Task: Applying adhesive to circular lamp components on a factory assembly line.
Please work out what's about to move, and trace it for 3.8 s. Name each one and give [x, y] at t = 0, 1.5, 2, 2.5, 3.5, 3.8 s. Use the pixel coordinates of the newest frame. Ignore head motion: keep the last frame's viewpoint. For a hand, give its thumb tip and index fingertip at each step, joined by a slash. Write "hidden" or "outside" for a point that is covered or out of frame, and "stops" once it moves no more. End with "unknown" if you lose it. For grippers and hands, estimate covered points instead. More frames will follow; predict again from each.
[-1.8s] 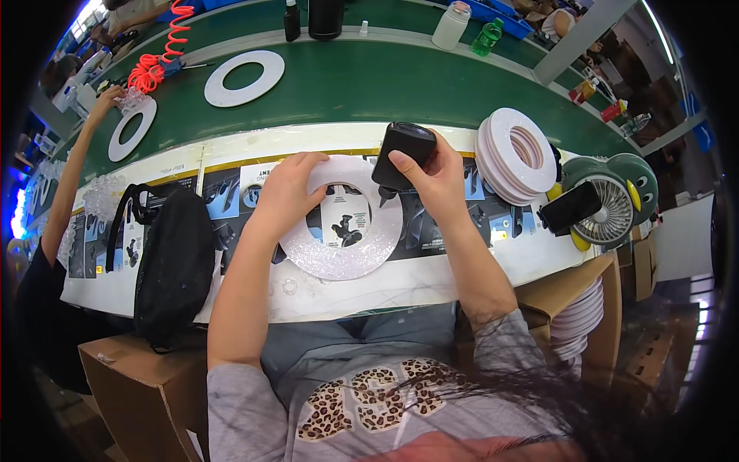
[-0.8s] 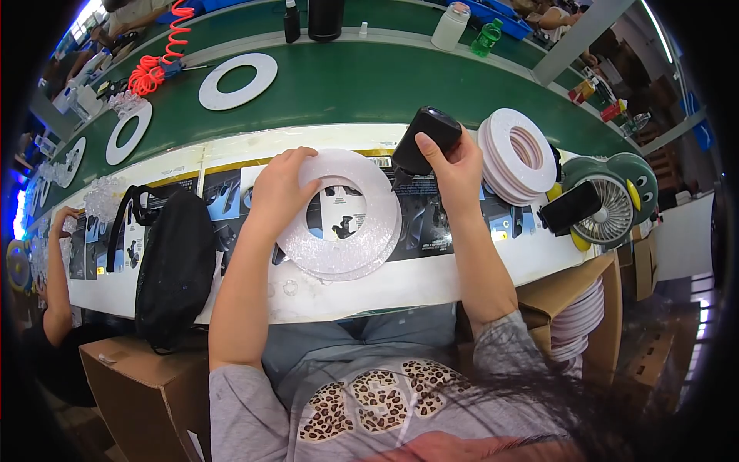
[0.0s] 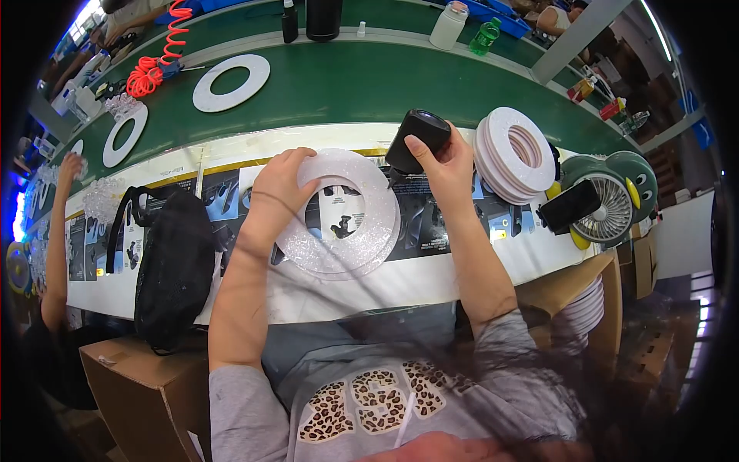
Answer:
black glue bottle: [417, 143] [396, 159] [385, 172] [384, 172] [374, 183] [372, 184]
right hand: [409, 137]/[418, 125] [386, 160]/[396, 141] [373, 176]/[382, 153] [372, 178]/[380, 151] [363, 192]/[372, 159] [361, 193]/[370, 159]

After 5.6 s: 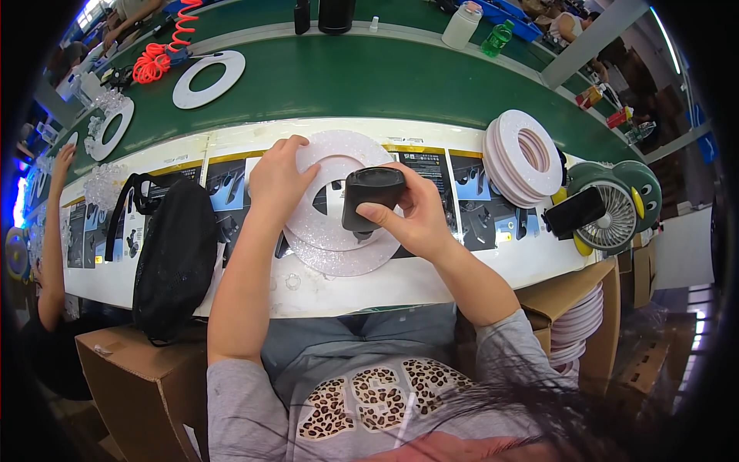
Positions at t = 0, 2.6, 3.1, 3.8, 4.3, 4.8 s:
black glue bottle: [372, 200] [418, 147] [425, 144] [376, 186] [376, 186] [372, 203]
right hand: [359, 215]/[365, 178] [409, 145]/[417, 127] [417, 142]/[424, 123] [367, 195]/[376, 162] [368, 195]/[376, 161] [364, 217]/[368, 178]

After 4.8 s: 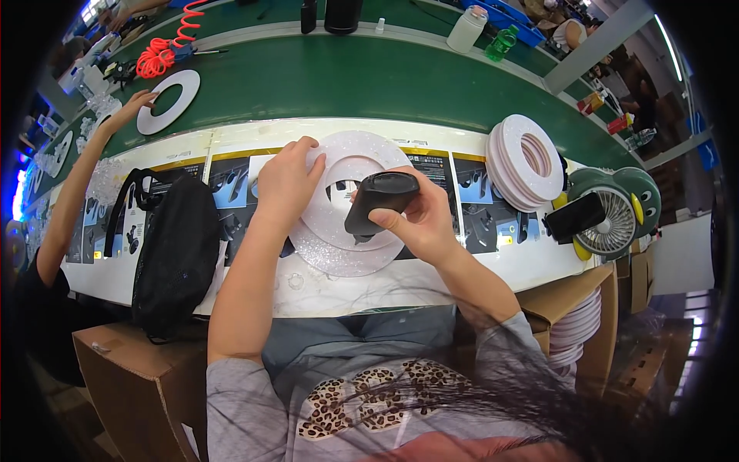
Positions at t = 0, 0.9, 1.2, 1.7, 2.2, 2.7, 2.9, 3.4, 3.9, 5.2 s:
black glue bottle: [379, 204] [378, 197] [410, 158] [421, 149] [438, 138] [418, 147] [416, 148] [415, 147] [417, 145] [401, 147]
white glittery lamp ring: [354, 189] [354, 189] [366, 188] [389, 197] [302, 90] [292, 77] [288, 79] [275, 81] stops
left hand: [321, 159]/[312, 148] [317, 155]/[310, 144] [309, 152]/[306, 140] [317, 160]/[319, 165] [245, 121]/[253, 119] [267, 128]/[259, 115] [256, 124]/[246, 119] [251, 123]/[249, 110] [252, 124]/[250, 110] unknown
right hand: [370, 217]/[375, 180] [368, 207]/[372, 174] [421, 144]/[409, 133] [439, 130]/[424, 122] [454, 126]/[447, 115] [417, 140]/[424, 124] [413, 143]/[420, 128] [411, 143]/[418, 127] [416, 139]/[423, 125] [395, 154]/[407, 136]

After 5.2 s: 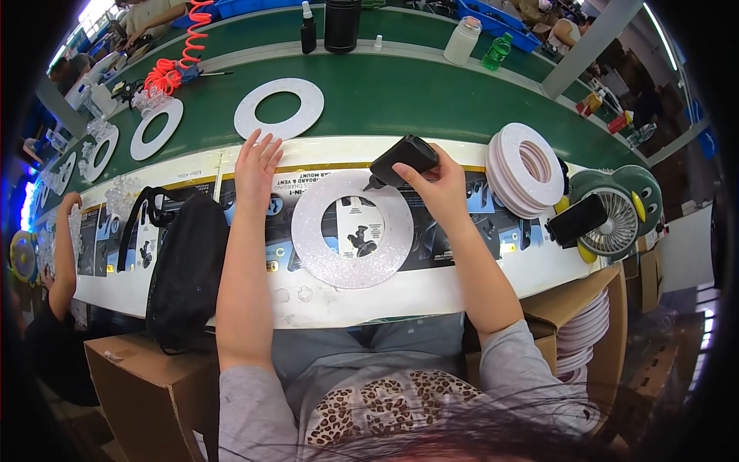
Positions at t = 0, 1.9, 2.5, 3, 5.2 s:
black glue bottle: [402, 162] [412, 156] [421, 155] [421, 154] [420, 173]
right hand: [396, 169]/[407, 151] [406, 159]/[418, 145] [414, 156]/[427, 143] [414, 155]/[426, 143] [408, 166]/[420, 160]

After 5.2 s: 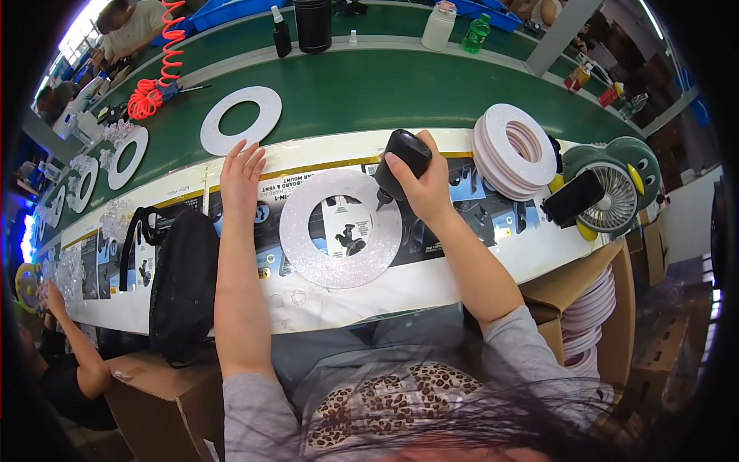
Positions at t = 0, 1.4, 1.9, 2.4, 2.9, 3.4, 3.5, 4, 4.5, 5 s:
black glue bottle: [402, 165] [399, 171] [412, 161] [418, 157] [417, 157] [414, 161] [413, 163] [409, 165] [409, 165] [388, 194]
right hand: [389, 160]/[401, 152] [384, 165]/[397, 160] [399, 150]/[412, 144] [405, 146]/[414, 135] [404, 146]/[412, 136] [402, 150]/[411, 139] [399, 153]/[407, 140] [395, 157]/[403, 142] [395, 155]/[403, 143] [372, 192]/[375, 171]

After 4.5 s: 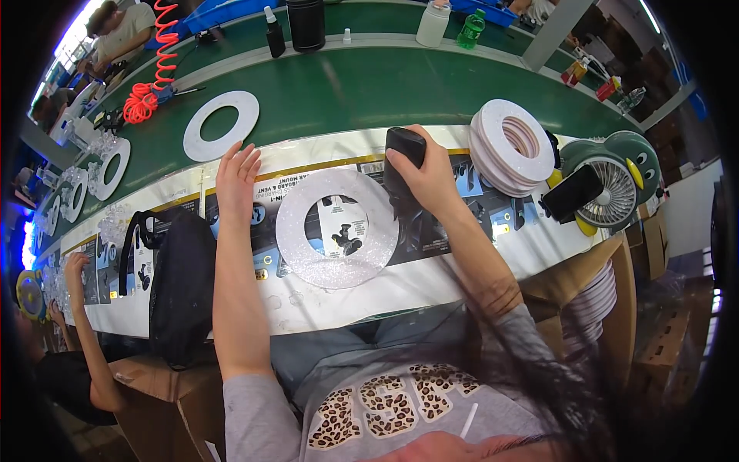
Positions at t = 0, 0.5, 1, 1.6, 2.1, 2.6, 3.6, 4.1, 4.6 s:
black glue bottle: [404, 163] [383, 193] [370, 200] [372, 199] [375, 199] [358, 222] [357, 230] [356, 229] [384, 224]
right hand: [389, 153]/[397, 140] [366, 191]/[369, 170] [355, 200]/[360, 179] [355, 199]/[360, 175] [358, 199]/[363, 174] [340, 243]/[327, 195] [338, 249]/[332, 226] [336, 249]/[331, 226] [366, 249]/[364, 216]

